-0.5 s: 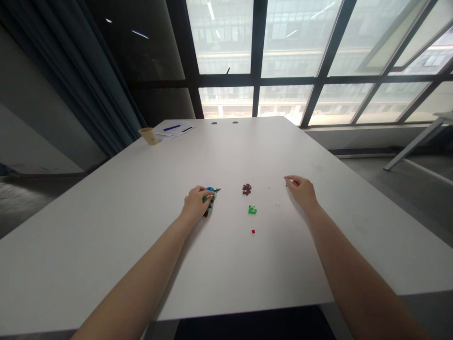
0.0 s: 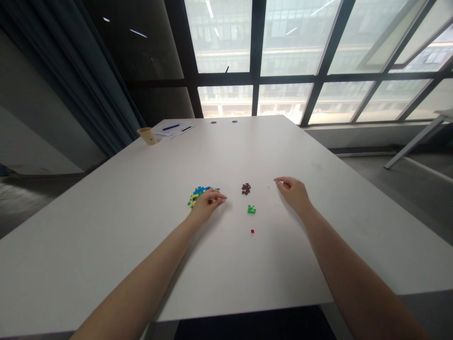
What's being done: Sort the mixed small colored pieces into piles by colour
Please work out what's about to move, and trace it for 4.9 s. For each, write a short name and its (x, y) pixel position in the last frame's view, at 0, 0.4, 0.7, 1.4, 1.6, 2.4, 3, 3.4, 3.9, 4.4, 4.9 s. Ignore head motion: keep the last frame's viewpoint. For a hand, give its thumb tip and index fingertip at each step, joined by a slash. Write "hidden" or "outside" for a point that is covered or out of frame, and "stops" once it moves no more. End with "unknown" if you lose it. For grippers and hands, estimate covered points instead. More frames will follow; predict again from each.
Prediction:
small white piece: (225, 199) (233, 206) (234, 210) (276, 207) (275, 206) hidden hidden hidden hidden hidden hidden
left hand: (225, 199)/(227, 200) (234, 206)/(234, 207) (236, 211)/(236, 212) (222, 195)/(223, 195) (212, 190)/(213, 189) (212, 194)/(215, 194) stops
right hand: (279, 182)/(274, 181) (254, 194)/(248, 191) (237, 212)/(234, 214) (279, 206)/(277, 205) (282, 190)/(279, 191) (278, 206)/(275, 205) (280, 206)/(275, 207) (279, 204)/(280, 202) stops

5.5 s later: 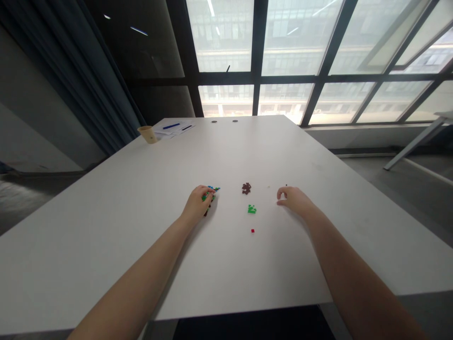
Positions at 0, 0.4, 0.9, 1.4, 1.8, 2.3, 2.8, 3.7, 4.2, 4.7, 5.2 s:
left hand: (212, 194)/(216, 194) (212, 194)/(216, 194) (212, 194)/(215, 194) (212, 194)/(215, 194) (212, 194)/(215, 195) (212, 193)/(215, 194) (212, 193)/(215, 194) (211, 194)/(215, 194) (211, 194)/(215, 195) (209, 193)/(213, 194) (216, 197)/(223, 188)
right hand: (279, 202)/(279, 200) (279, 204)/(277, 202) (279, 204)/(278, 202) (279, 204)/(278, 202) (279, 204)/(278, 202) (280, 212)/(280, 212) (277, 215)/(275, 212) (280, 205)/(279, 203) (269, 196)/(263, 195) (278, 208)/(275, 208) (282, 204)/(273, 207)

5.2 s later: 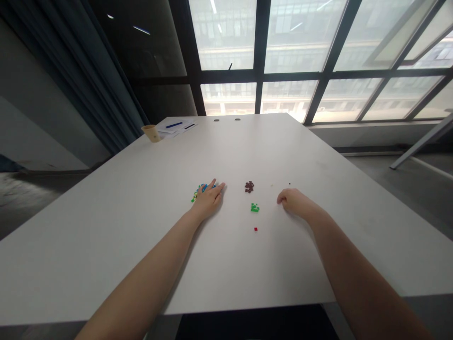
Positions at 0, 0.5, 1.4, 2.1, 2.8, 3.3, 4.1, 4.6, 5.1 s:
tiny light blue piece: hidden (224, 188) (256, 193) (301, 201) stops
left hand: (220, 194)/(226, 185) (221, 193)/(226, 191) (238, 201)/(237, 188) (209, 186)/(213, 181) (207, 194)/(217, 190) (206, 192)/(214, 189) (213, 193)/(217, 194) (214, 192)/(215, 193) (221, 192)/(224, 191)
right hand: (286, 201)/(277, 204) (285, 191)/(276, 191) (258, 194)/(254, 193) (309, 201)/(300, 199) (305, 199)/(306, 200) (305, 199)/(306, 201) (295, 188)/(296, 190) (293, 187)/(294, 189) (294, 179)/(295, 182)

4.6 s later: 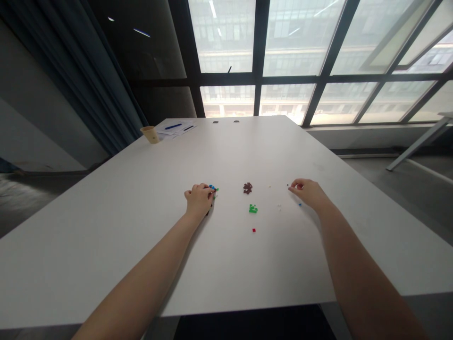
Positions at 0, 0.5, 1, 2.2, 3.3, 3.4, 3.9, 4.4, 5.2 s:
small blue piece: hidden (219, 193) (241, 203) (303, 207) hidden hidden (302, 207) stops
small brown piece: hidden hidden hidden hidden hidden hidden (240, 198) (241, 201) (251, 191)
left hand: (213, 193)/(215, 194) (220, 193)/(223, 193) (243, 203)/(242, 202) (229, 197)/(227, 199) (212, 195)/(213, 197) (212, 194)/(214, 196) (237, 201)/(240, 194) (238, 202)/(238, 199) (213, 190)/(215, 185)
right hand: (290, 188)/(292, 191) (291, 181)/(292, 184) (246, 205)/(243, 204) (308, 210)/(306, 209) (276, 193)/(275, 195) (272, 195)/(271, 197) (249, 204)/(247, 201) (245, 202)/(243, 203) (260, 196)/(254, 193)

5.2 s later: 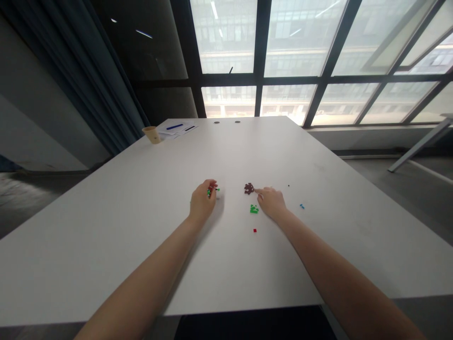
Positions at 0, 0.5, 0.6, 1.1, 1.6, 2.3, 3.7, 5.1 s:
small pale piece: hidden hidden hidden (219, 193) (237, 199) (245, 200) hidden hidden
small blue piece: hidden hidden hidden hidden hidden hidden (221, 190) (302, 203)
left hand: (214, 189)/(217, 183) (217, 194)/(222, 191) (216, 193)/(222, 193) (218, 191)/(222, 192) (236, 197)/(237, 197) (240, 196)/(241, 201) (222, 191)/(222, 191) (233, 195)/(233, 194)
right hand: (260, 195)/(255, 192) (263, 196)/(257, 191) (264, 196)/(258, 192) (264, 197)/(258, 194) (257, 197)/(249, 193) (249, 200)/(246, 202) (269, 196)/(260, 196) (307, 206)/(304, 205)

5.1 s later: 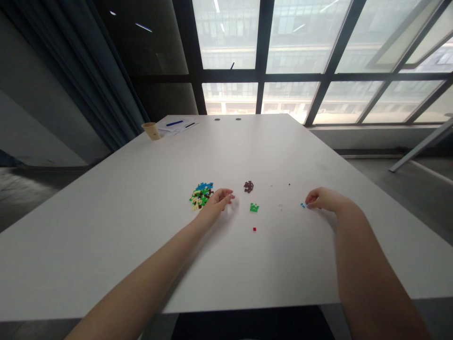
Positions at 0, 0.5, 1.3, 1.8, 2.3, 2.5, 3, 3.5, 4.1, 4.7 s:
small blue brick: hidden hidden hidden hidden hidden (207, 186) (240, 199) (243, 201) (305, 202) (303, 207)
left hand: (232, 195)/(232, 194) (196, 181)/(199, 178) (209, 190)/(210, 189) (207, 190)/(208, 192) (207, 191)/(209, 191) (208, 187)/(211, 186) (238, 201)/(238, 196) (240, 202)/(240, 200) (232, 199)/(235, 197) (200, 187)/(205, 184)
right hand: (310, 207)/(308, 207) (305, 187)/(305, 191) (286, 186)/(286, 189) (273, 193)/(271, 196) (266, 196)/(263, 199) (267, 194)/(264, 197) (246, 204)/(242, 198) (248, 202)/(243, 202) (309, 203)/(308, 203) (309, 194)/(302, 196)

